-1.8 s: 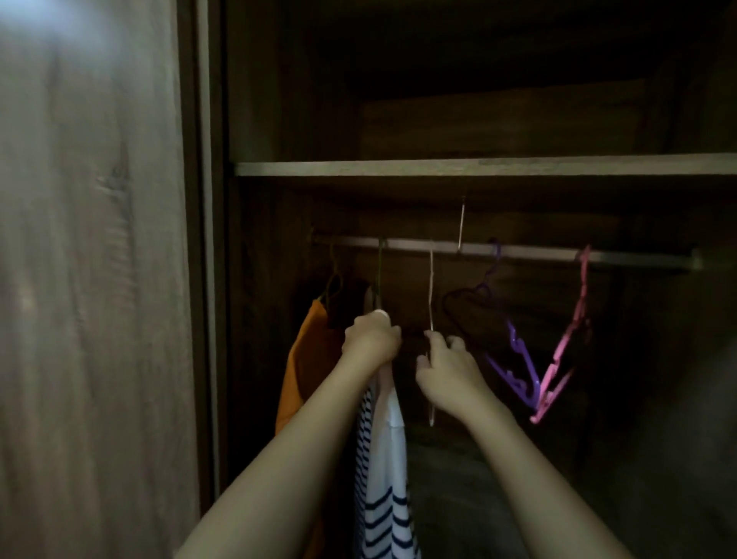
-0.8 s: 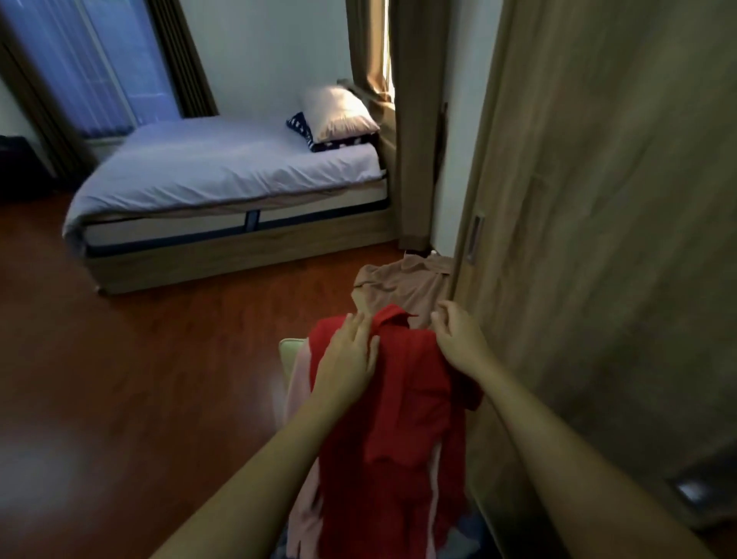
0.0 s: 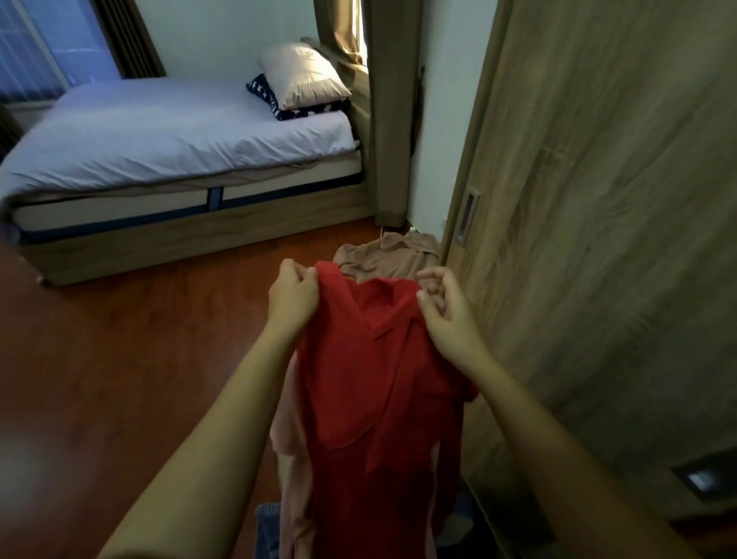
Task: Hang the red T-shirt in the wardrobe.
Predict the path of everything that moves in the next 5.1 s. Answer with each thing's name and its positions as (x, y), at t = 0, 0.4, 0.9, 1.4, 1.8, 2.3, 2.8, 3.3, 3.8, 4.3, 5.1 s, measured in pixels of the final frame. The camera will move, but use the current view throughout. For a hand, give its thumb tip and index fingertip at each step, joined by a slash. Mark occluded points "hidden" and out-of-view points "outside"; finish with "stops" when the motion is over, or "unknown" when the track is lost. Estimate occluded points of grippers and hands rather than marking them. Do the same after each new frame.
red collared T-shirt with yellow trim: (374, 398) (371, 425) (362, 434) (356, 449) (356, 449) outside hidden hidden hidden hidden hidden
left hand: (310, 275)/(310, 282) (309, 337)/(284, 330) (312, 301)/(289, 319) (253, 360)/(277, 324) (287, 329)/(266, 340) (438, 392)/(446, 309) unknown
right hand: (419, 300)/(414, 286) (405, 383)/(409, 356) (428, 350)/(421, 325) (456, 362)/(440, 335) (431, 347)/(434, 351) outside unknown

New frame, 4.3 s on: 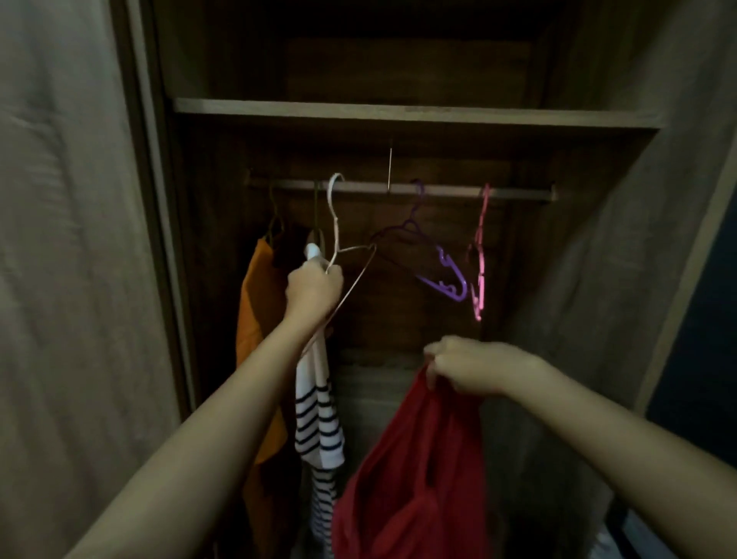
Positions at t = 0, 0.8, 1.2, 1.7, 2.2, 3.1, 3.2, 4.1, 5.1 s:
white wire hanger: (341, 265) (327, 388) (338, 319) (404, 286) (417, 363) (338, 318) (341, 323) (397, 247) (353, 310)
red collared T-shirt with yellow trim: (420, 484) (386, 492) (431, 521) (479, 508) (424, 550) (341, 528) (335, 531) (379, 466) (297, 487)
left hand: (328, 263)/(324, 261) (300, 376)/(314, 362) (332, 429)/(326, 397) (379, 462)/(369, 444) (305, 387)/(292, 376) (254, 319)/(268, 312) (263, 324)/(273, 317) (243, 431)/(235, 409) (291, 349)/(279, 347)
right hand: (445, 371)/(424, 383) (365, 357)/(321, 317) (352, 293)/(362, 292) (428, 260)/(438, 259) (440, 345)/(456, 344) (480, 321)/(467, 329) (472, 326)/(459, 328) (502, 254)/(493, 246) (404, 269)/(398, 259)

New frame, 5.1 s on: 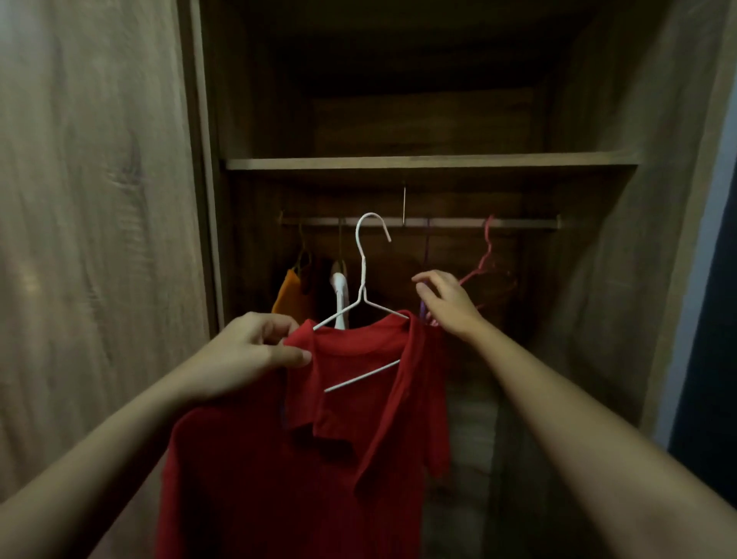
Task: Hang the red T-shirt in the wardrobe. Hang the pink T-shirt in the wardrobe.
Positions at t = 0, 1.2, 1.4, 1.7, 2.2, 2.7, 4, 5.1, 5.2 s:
white wire hanger: (363, 326) (370, 318) (377, 278) (371, 243) (379, 272) (378, 276) hidden hidden hidden
red collared T-shirt with yellow trim: (317, 473) (350, 433) (368, 417) (402, 394) (412, 399) (382, 429) hidden hidden hidden
purple plastic hanger: (425, 294) (422, 275) (425, 274) (428, 268) (443, 266) (436, 285) hidden hidden hidden
left hand: (313, 358)/(304, 359) (346, 335)/(342, 337) (366, 295)/(364, 304) (378, 259)/(374, 263) (393, 292)/(381, 286) (393, 332)/(378, 327) outside outside outside
right hand: (416, 295)/(411, 286) (447, 300)/(450, 290) (441, 292)/(447, 283) (452, 274)/(453, 263) (456, 282)/(455, 265) (431, 320)/(447, 299) outside outside outside

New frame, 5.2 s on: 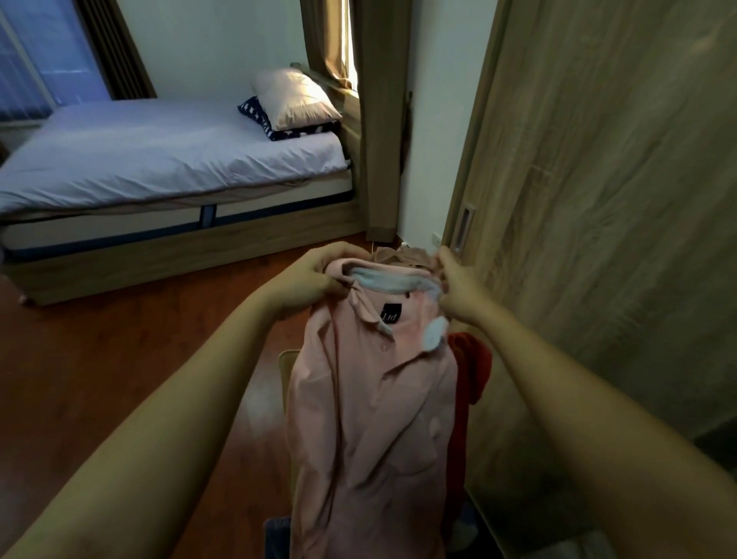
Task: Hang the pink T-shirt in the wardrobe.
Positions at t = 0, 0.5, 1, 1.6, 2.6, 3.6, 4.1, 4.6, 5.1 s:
pink collared T-shirt: (374, 415) (397, 544) outside hidden hidden hidden hidden hidden hidden
left hand: (340, 295)/(363, 263) (324, 348)/(340, 351) unknown
right hand: (442, 295)/(434, 280) (539, 372)/(499, 362) unknown

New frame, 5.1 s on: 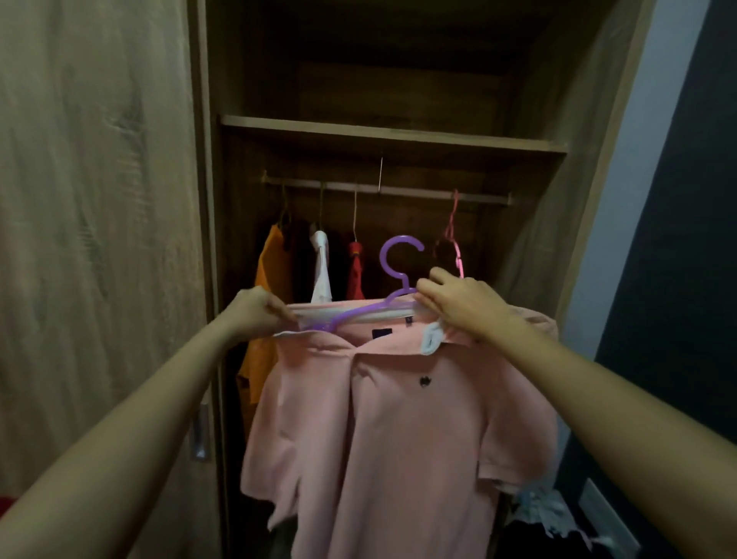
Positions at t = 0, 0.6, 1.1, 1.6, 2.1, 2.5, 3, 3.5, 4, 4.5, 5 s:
pink collared T-shirt: (397, 432) (364, 415) (325, 404) (364, 413) (383, 413) (352, 397) (342, 355) (399, 315) (420, 324) (429, 328) (435, 329)
purple plastic hanger: (391, 305) (391, 282) (319, 266) (372, 278) (390, 283) (372, 296) (375, 279) (400, 209) (401, 219) (402, 218) hidden
pink plastic hanger: (453, 248) (453, 248) (453, 248) (453, 248) (453, 248) (453, 248) (448, 242) (456, 245) (458, 249) (460, 250) (474, 262)
left hand: (286, 320)/(296, 321) (329, 282)/(316, 286) (256, 264)/(247, 272) (300, 268)/(302, 272) (250, 352)/(266, 342) (324, 312)/(325, 309) (355, 297)/(346, 297) (403, 228)/(395, 231) (425, 243)/(411, 243) (411, 255)/(387, 243) (218, 450)/(191, 421)
right hand: (413, 293)/(423, 287) (411, 262)/(413, 270) (469, 279)/(460, 286) (418, 265)/(420, 264) (437, 269)/(437, 267) (410, 274)/(408, 269) (443, 274)/(459, 256) (459, 269)/(462, 264) (478, 266)/(480, 251) (452, 281)/(466, 266) (280, 444)/(291, 405)

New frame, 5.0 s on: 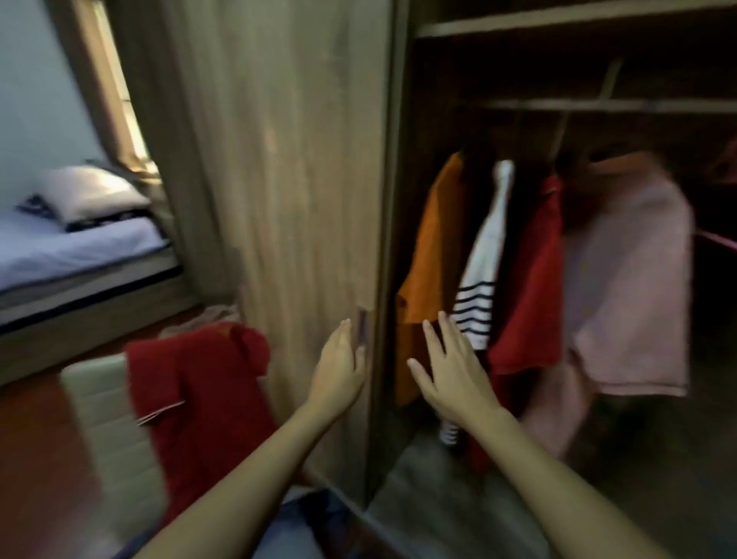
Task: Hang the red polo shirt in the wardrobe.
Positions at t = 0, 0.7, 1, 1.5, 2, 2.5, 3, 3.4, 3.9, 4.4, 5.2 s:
pink plastic hanger: (720, 219) (720, 219) (720, 219) (720, 219) (720, 219) (720, 219) (720, 219) (720, 219) (720, 219) (733, 200) outside
red polo shirt with white trim: (201, 409) (201, 409) (181, 409) (164, 377) (159, 373) (142, 379) (189, 369) (369, 429) (593, 445) outside outside
left hand: (360, 345)/(345, 317) (126, 338)/(114, 332) (145, 334)/(133, 364) (148, 310)/(157, 306) (128, 308)/(125, 304) (91, 314)/(92, 308) (96, 269)/(113, 277) (318, 274)/(316, 219) (522, 240)/(504, 267) outside outside
right hand: (407, 358)/(426, 331) (177, 355)/(193, 320) (172, 360)/(195, 328) (170, 371)/(198, 334) (183, 309)/(202, 300) (208, 291)/(208, 289) (284, 244)/(276, 236) (519, 223)/(492, 235) outside/(733, 279) outside outside

